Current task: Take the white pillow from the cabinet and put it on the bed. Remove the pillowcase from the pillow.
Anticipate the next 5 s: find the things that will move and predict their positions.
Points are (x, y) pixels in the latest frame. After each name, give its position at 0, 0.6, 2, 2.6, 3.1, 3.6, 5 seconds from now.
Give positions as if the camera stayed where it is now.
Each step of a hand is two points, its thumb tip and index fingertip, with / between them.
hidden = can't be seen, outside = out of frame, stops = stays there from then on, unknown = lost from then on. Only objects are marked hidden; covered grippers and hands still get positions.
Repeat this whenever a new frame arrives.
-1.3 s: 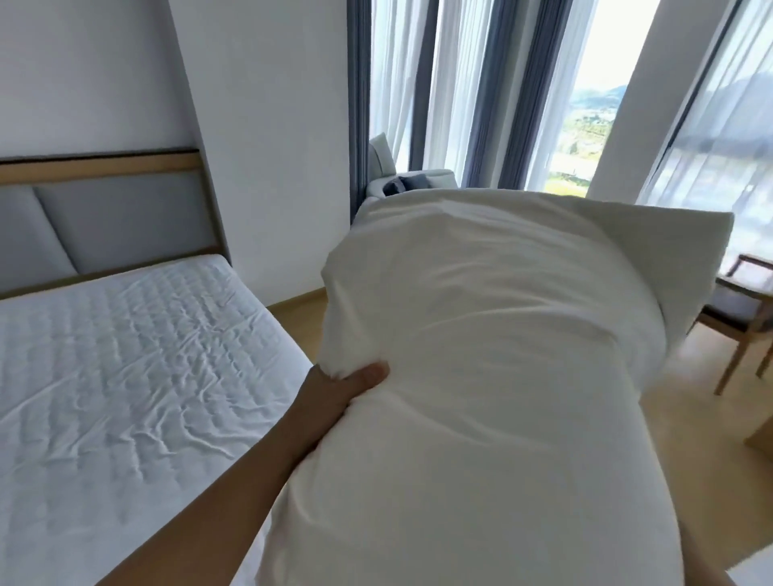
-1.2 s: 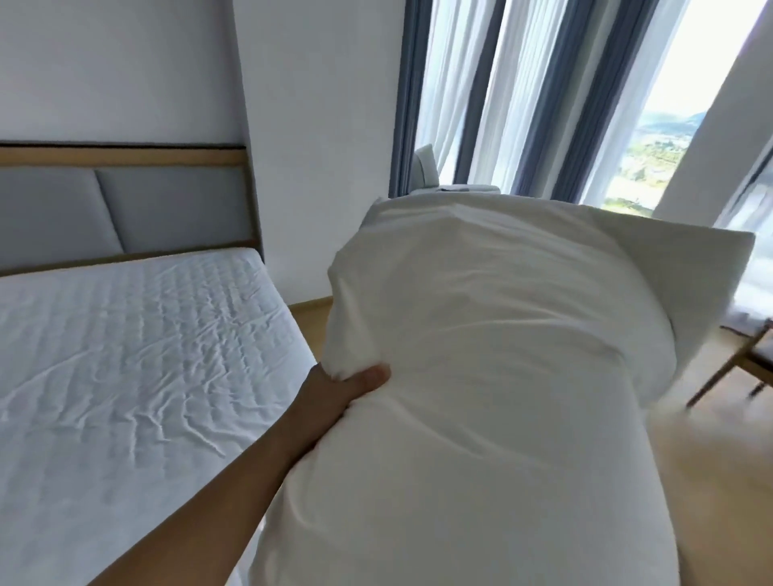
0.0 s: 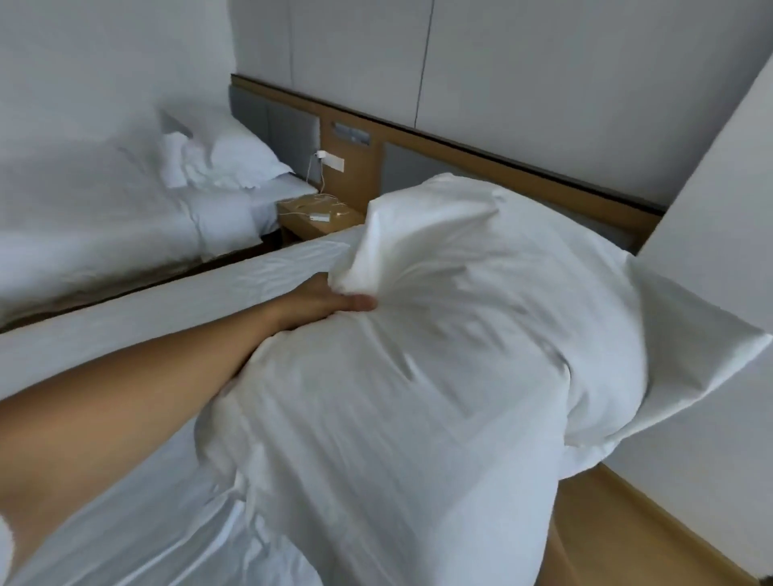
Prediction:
white fabric cover with ties: (371, 399) (395, 302) (396, 315) (406, 304) (420, 273) (448, 203) (466, 195)

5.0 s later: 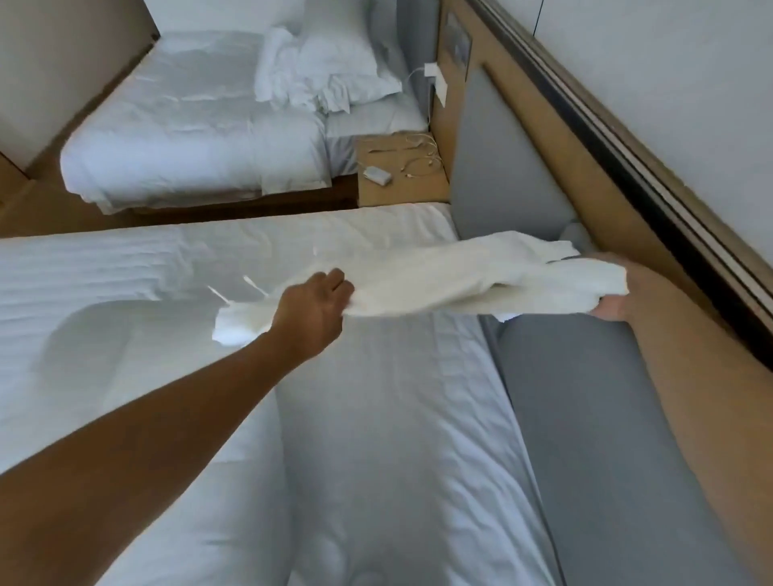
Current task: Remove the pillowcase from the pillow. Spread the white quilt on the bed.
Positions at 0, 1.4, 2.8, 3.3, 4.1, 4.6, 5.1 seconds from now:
white fabric cover with ties: (423, 280) (403, 407) stops
white stitched quilt: (169, 405) (7, 509) (108, 306) (53, 367) outside outside outside
left hand: (325, 311)/(337, 297) outside (99, 414)/(120, 429) unknown
right hand: (567, 261)/(556, 264) (159, 563)/(205, 555) (180, 392)/(251, 397) (126, 434)/(151, 433) outside/(57, 479) (35, 491)/(67, 436) outside/(18, 435)

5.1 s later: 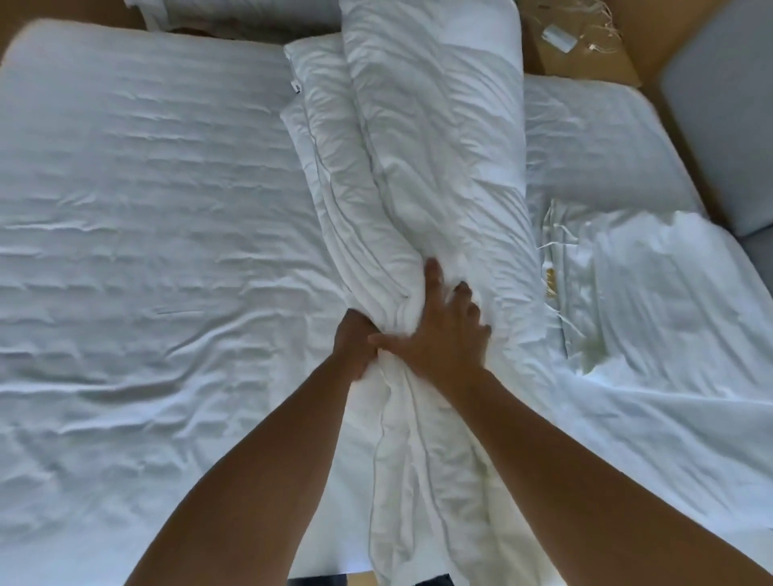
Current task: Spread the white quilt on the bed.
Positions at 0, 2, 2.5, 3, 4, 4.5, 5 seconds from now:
white stitched quilt: (429, 266) (289, 298) (262, 299) (227, 345) (131, 374) (116, 331) (254, 260)
left hand: (386, 321)/(378, 328) (94, 233)/(76, 253) (36, 268)/outside outside outside outside (150, 102)/(159, 54)

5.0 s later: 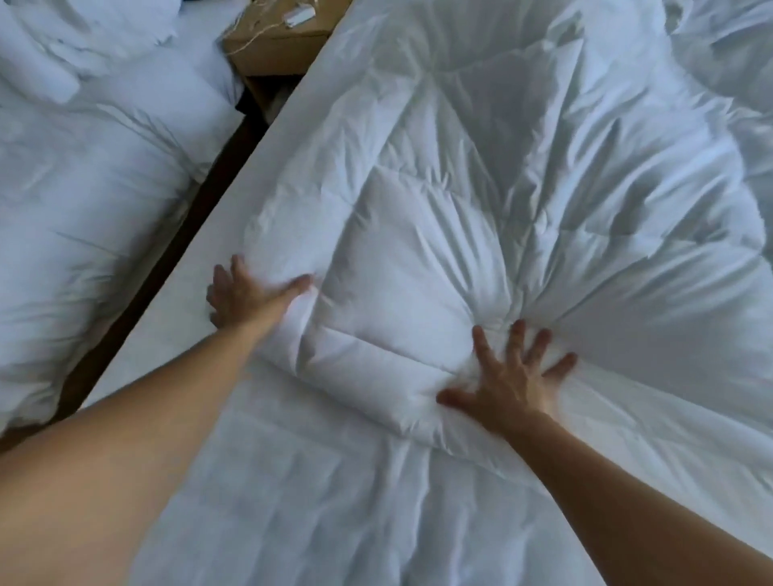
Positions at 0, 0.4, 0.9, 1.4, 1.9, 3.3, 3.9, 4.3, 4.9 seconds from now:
white stitched quilt: (519, 248) (489, 237) (345, 239) (371, 250) (464, 264) (456, 241) (456, 241) (456, 241) (480, 249)
left hand: (312, 278)/(238, 263) (322, 228)/(322, 246) (170, 253)/(178, 257) (239, 257)/(199, 215) (473, 365)/(449, 321) unknown
right hand: (440, 390)/(483, 329) (294, 360)/(377, 282) (191, 328)/(211, 302) (433, 311)/(503, 285) (612, 386)/(673, 368) unknown

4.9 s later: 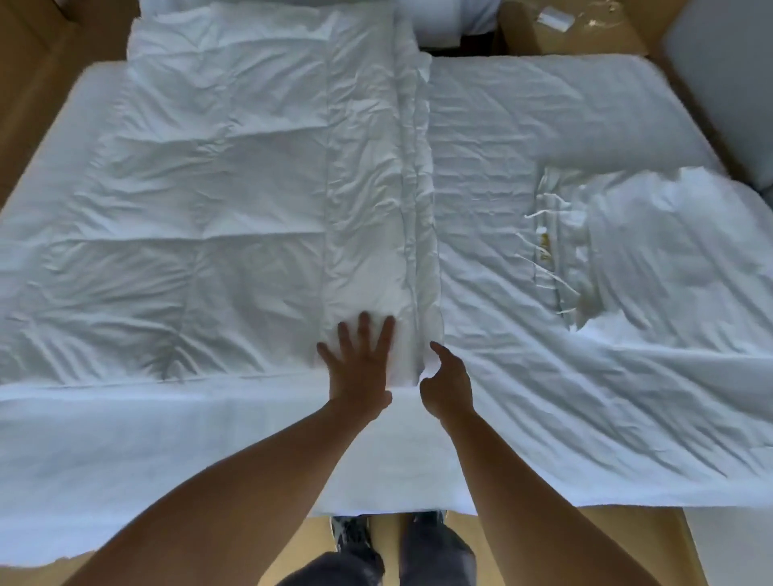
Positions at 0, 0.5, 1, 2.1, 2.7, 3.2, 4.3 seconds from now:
white stitched quilt: (242, 205) (245, 205) (235, 204) (179, 225) (222, 228) (238, 218) (214, 220)
left hand: (390, 391)/(384, 316) (321, 328)/(330, 305) outside/(23, 276) outside (55, 327)/(79, 362) (182, 317)/(187, 313) (213, 342)/(203, 360)
right hand: (431, 381)/(434, 345) (371, 287)/(356, 296) (111, 193)/(117, 174) outside (227, 324)/(286, 329) (373, 297)/(384, 295) (375, 346)/(391, 372)

